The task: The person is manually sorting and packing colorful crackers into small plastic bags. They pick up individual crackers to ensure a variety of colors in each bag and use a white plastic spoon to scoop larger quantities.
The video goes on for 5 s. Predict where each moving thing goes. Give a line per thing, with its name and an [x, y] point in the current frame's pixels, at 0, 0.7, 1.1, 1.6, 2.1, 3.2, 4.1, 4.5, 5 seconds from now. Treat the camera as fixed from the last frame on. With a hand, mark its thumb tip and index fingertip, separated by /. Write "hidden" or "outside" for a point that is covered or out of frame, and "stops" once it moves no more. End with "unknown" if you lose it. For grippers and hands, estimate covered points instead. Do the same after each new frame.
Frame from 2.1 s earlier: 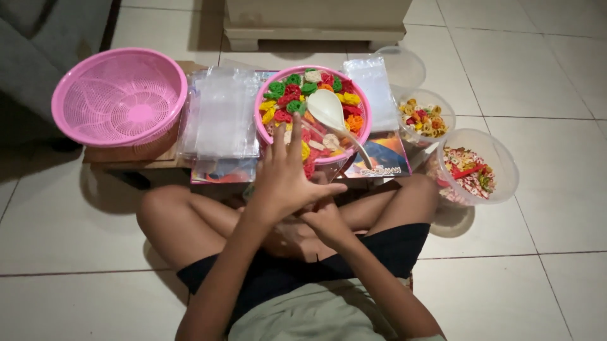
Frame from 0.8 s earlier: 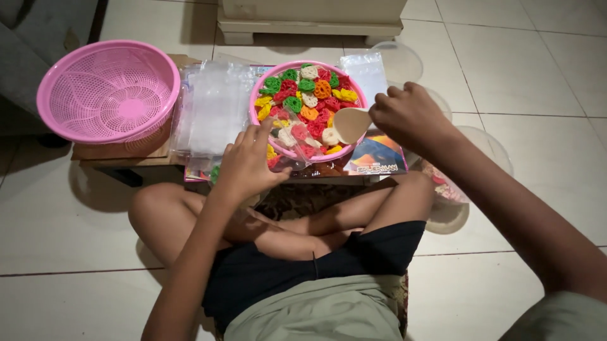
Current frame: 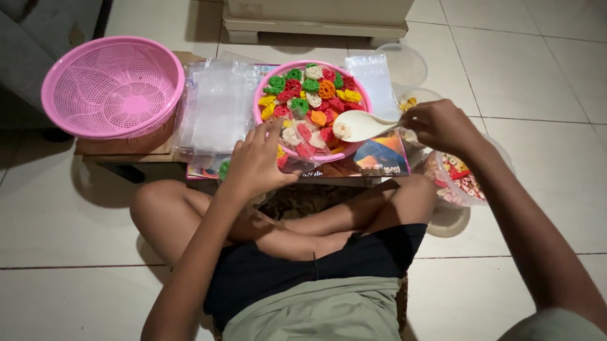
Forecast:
white plastic spoon: [362, 126] [349, 135] [348, 134] [345, 138] [345, 112] [336, 139] [358, 121] [335, 131] [328, 104]
clear plastic bag of colorful crackers: [288, 154] [299, 155] [307, 156] [307, 155] [299, 148] [275, 152] [290, 155] [306, 156] [292, 143]
white round cracker: [343, 130] [324, 147] [314, 166] [313, 167] [302, 160] [274, 161] [289, 166] [314, 167] [309, 171]
red round cracker: hidden hidden hidden hidden hidden [320, 131] [335, 117] [307, 156] hidden
left hand: [296, 176]/[281, 118] [311, 180]/[295, 114] [315, 178]/[303, 111] [316, 173]/[310, 106] [321, 169]/[290, 97] [292, 166]/[244, 109] [304, 172]/[270, 110] [328, 175]/[295, 107] [319, 152]/[261, 102]
right hand: [411, 125]/[406, 126] [408, 121]/[397, 119] [413, 121]/[399, 117] [416, 122]/[397, 117] [414, 104]/[400, 106] [370, 137]/[377, 137] [421, 135]/[413, 125] [390, 131]/[376, 130] [349, 158]/[352, 125]

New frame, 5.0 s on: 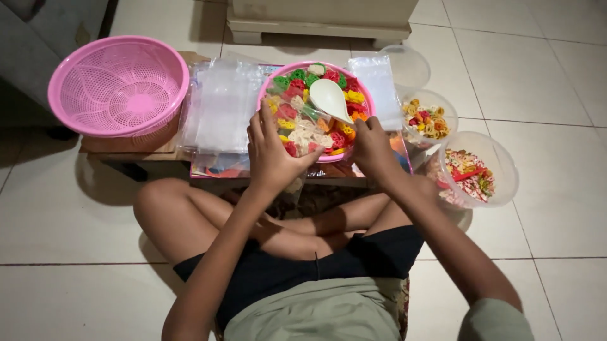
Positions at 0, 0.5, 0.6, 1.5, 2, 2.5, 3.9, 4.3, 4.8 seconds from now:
white plastic spoon: [332, 102] [340, 113] stops
clear plastic bag of colorful crackers: [296, 140] [297, 154] [300, 155] [306, 158] [311, 156] [308, 153] [303, 162] [304, 161] [305, 168]
white round cracker: [313, 169] [307, 172] [321, 171] [335, 169] [340, 163] [335, 156] [330, 173] [336, 168] [329, 175]
left hand: [322, 150]/[265, 100] [324, 123]/[256, 103] [322, 127]/[266, 107] [312, 154]/[303, 137] [322, 165]/[312, 142] [319, 154]/[302, 134] [293, 167]/[290, 151] [287, 153]/[296, 146] [306, 171]/[301, 155]
right hand: [352, 156]/[355, 124] [296, 191]/[304, 157] [310, 180]/[318, 157] [323, 174]/[324, 175] [335, 169]/[332, 162] [330, 182]/[338, 168] [328, 182]/[327, 178] [334, 177]/[335, 177] [334, 183]/[337, 187]

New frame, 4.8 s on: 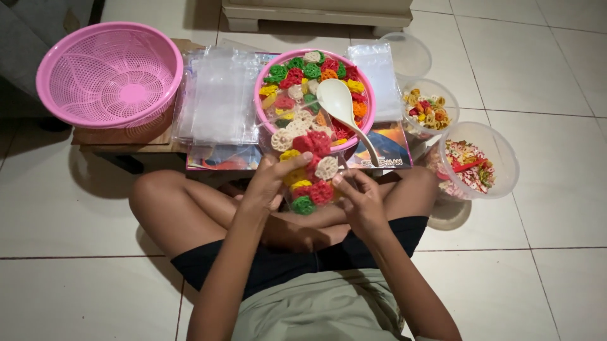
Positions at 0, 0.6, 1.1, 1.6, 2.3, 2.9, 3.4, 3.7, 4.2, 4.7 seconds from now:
left hand: [304, 164]/[299, 148] [314, 162]/[302, 149] [312, 175]/[304, 159] [314, 169]/[306, 155] [308, 164]/[303, 154] [304, 166]/[297, 156] [293, 161]/[294, 155] [287, 157]/[287, 158] [290, 165]/[287, 165] [297, 162]/[291, 153]
right hand: [333, 176]/[335, 181] [318, 175]/[320, 171] [323, 188]/[328, 183] [321, 182]/[328, 177] [324, 188]/[330, 184] [327, 183]/[326, 178] [326, 189]/[327, 182] [324, 189]/[323, 187] [320, 188]/[326, 196] [324, 192]/[322, 188]

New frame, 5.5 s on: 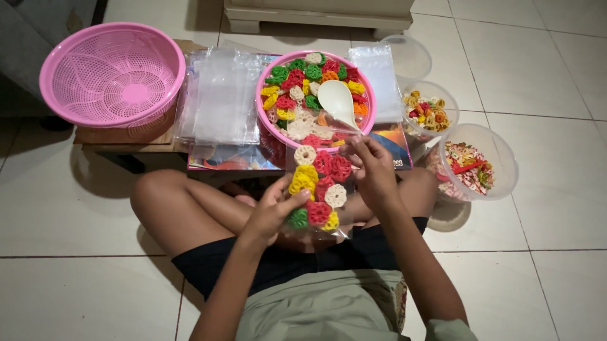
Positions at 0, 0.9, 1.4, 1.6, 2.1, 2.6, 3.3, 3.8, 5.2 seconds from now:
clear plastic bag of colorful crackers: [321, 177] [329, 183] [324, 177] [321, 176] [323, 177] [319, 186] [308, 151] [315, 144] [311, 181]
white round cracker: [335, 196] [347, 202] [343, 193] [338, 193] [337, 196] [345, 196] [320, 132] [311, 115] [295, 174]
left hand: [311, 191]/[307, 180] [318, 191]/[319, 183] [325, 133]/[322, 138] [316, 133]/[318, 138] [325, 141]/[324, 144] [283, 116]/[308, 131] [282, 155]/[282, 146] [301, 184]/[298, 170] [301, 148]/[296, 140]
right hand: [356, 139]/[351, 141] [346, 131]/[347, 136] [339, 134]/[339, 138] [334, 133]/[333, 136] [328, 140]/[327, 142] [332, 165]/[324, 148] [326, 154]/[333, 160] [366, 133]/[368, 113] [330, 162]/[328, 159]

